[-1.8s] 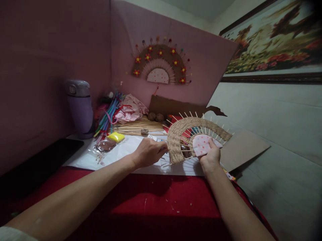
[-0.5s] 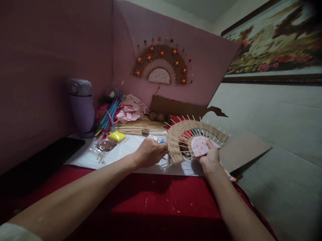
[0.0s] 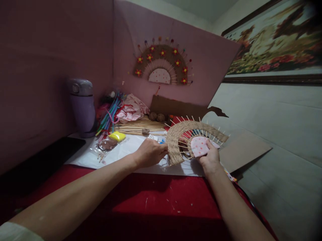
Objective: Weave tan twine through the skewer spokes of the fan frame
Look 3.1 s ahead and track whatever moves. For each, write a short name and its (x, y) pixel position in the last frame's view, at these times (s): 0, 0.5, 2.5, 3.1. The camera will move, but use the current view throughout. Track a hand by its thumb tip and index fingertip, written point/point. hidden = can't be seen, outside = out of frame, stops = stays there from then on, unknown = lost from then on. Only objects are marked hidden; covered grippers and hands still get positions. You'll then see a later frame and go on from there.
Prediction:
tan twine strand: (168, 150) (168, 150) (166, 146) (165, 142)
left hand: (168, 151)/(163, 152) (167, 152)/(162, 153) (166, 146)/(162, 147) (164, 140)/(161, 141)

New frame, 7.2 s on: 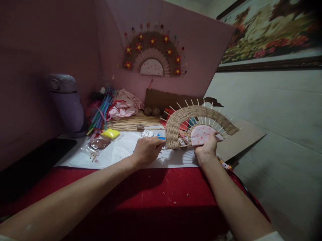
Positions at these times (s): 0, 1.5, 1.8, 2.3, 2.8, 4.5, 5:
twine-woven skewer fan frame with pink center: (198, 125) (202, 124) (202, 125) (202, 123) (198, 123) (187, 128) (187, 128)
tan twine strand: (165, 143) (165, 143) (167, 143) (167, 141) (168, 141) (157, 134) (156, 132)
left hand: (163, 143)/(163, 147) (164, 143)/(164, 145) (165, 145)/(168, 146) (164, 144)/(168, 144) (166, 144)/(169, 143) (155, 132)/(154, 134) (154, 129)/(153, 134)
right hand: (217, 130)/(206, 127) (216, 128)/(208, 127) (216, 129)/(208, 127) (218, 129)/(209, 127) (212, 130)/(206, 127) (199, 128)/(197, 127) (198, 129)/(196, 128)

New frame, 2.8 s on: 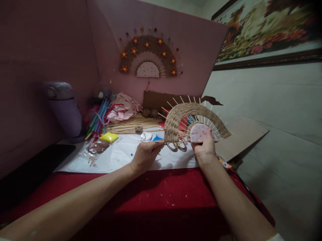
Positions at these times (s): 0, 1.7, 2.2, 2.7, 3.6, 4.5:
twine-woven skewer fan frame with pink center: (195, 123) (185, 129) (184, 129) (186, 129) (193, 128) (185, 129)
tan twine strand: (165, 143) (154, 136) (153, 134) (154, 135) (152, 135) (153, 140)
left hand: (163, 146)/(167, 144) (152, 134)/(151, 136) (150, 131)/(150, 136) (150, 131)/(149, 132) (146, 128)/(141, 131) (148, 131)/(146, 133)
right hand: (210, 129)/(203, 127) (196, 128)/(194, 127) (196, 129)/(194, 128) (198, 129)/(196, 128) (205, 129)/(202, 128) (197, 128)/(196, 127)

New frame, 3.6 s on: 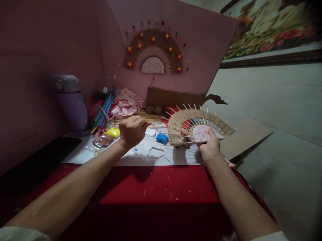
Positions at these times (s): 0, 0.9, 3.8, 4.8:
twine-woven skewer fan frame with pink center: (197, 126) (189, 126) (175, 137) (173, 141)
tan twine strand: (157, 131) (157, 136) (149, 127) (148, 128)
right hand: (209, 127)/(206, 126) (202, 126)/(200, 125) (189, 128)/(187, 126) unknown

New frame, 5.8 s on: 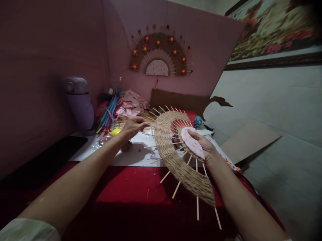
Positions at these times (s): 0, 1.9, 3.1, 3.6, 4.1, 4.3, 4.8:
twine-woven skewer fan frame with pink center: (177, 143) (198, 70) (159, 135) (145, 136) stops
tan twine strand: (151, 127) hidden hidden (174, 131) (174, 129) (173, 128) (175, 126)
left hand: (150, 124)/(146, 128) (152, 128)/(155, 131) (143, 115)/(148, 118) (132, 118)/(138, 123) (133, 120)/(135, 123) (132, 119)/(133, 122) (132, 119)/(132, 120)
right hand: (187, 133)/(183, 134) (214, 77)/(209, 69) unknown

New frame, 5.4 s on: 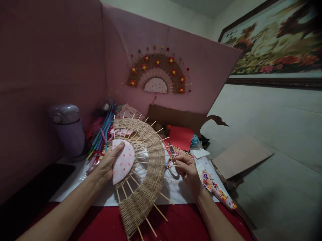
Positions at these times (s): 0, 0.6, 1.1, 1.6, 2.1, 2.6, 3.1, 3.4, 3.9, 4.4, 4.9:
twine-woven skewer fan frame with pink center: (140, 165) (140, 164) (138, 161) (138, 159) (137, 158) (135, 154) stops
tan twine strand: (170, 161) (167, 162) (169, 162) (167, 164) (164, 167) (164, 168) (163, 169) (162, 170) (165, 166) (167, 161) (170, 157)
left hand: (127, 146)/(126, 146) (126, 146)/(126, 146) (123, 144)/(123, 145) (122, 144)/(123, 144) (121, 145)/(123, 145) (118, 144)/(119, 143) (118, 144)/(118, 143) (119, 144)/(118, 142) (117, 143)/(118, 142) (116, 142)/(118, 140) (118, 141)/(119, 140)
right hand: (177, 162)/(174, 161) (172, 166)/(169, 162) (177, 162)/(176, 161) (172, 166)/(170, 164) (166, 169)/(165, 167) (169, 168)/(166, 166) (170, 172)/(164, 169) (168, 175)/(162, 171) (171, 169)/(168, 168) (176, 163)/(174, 164) (180, 159)/(179, 161)

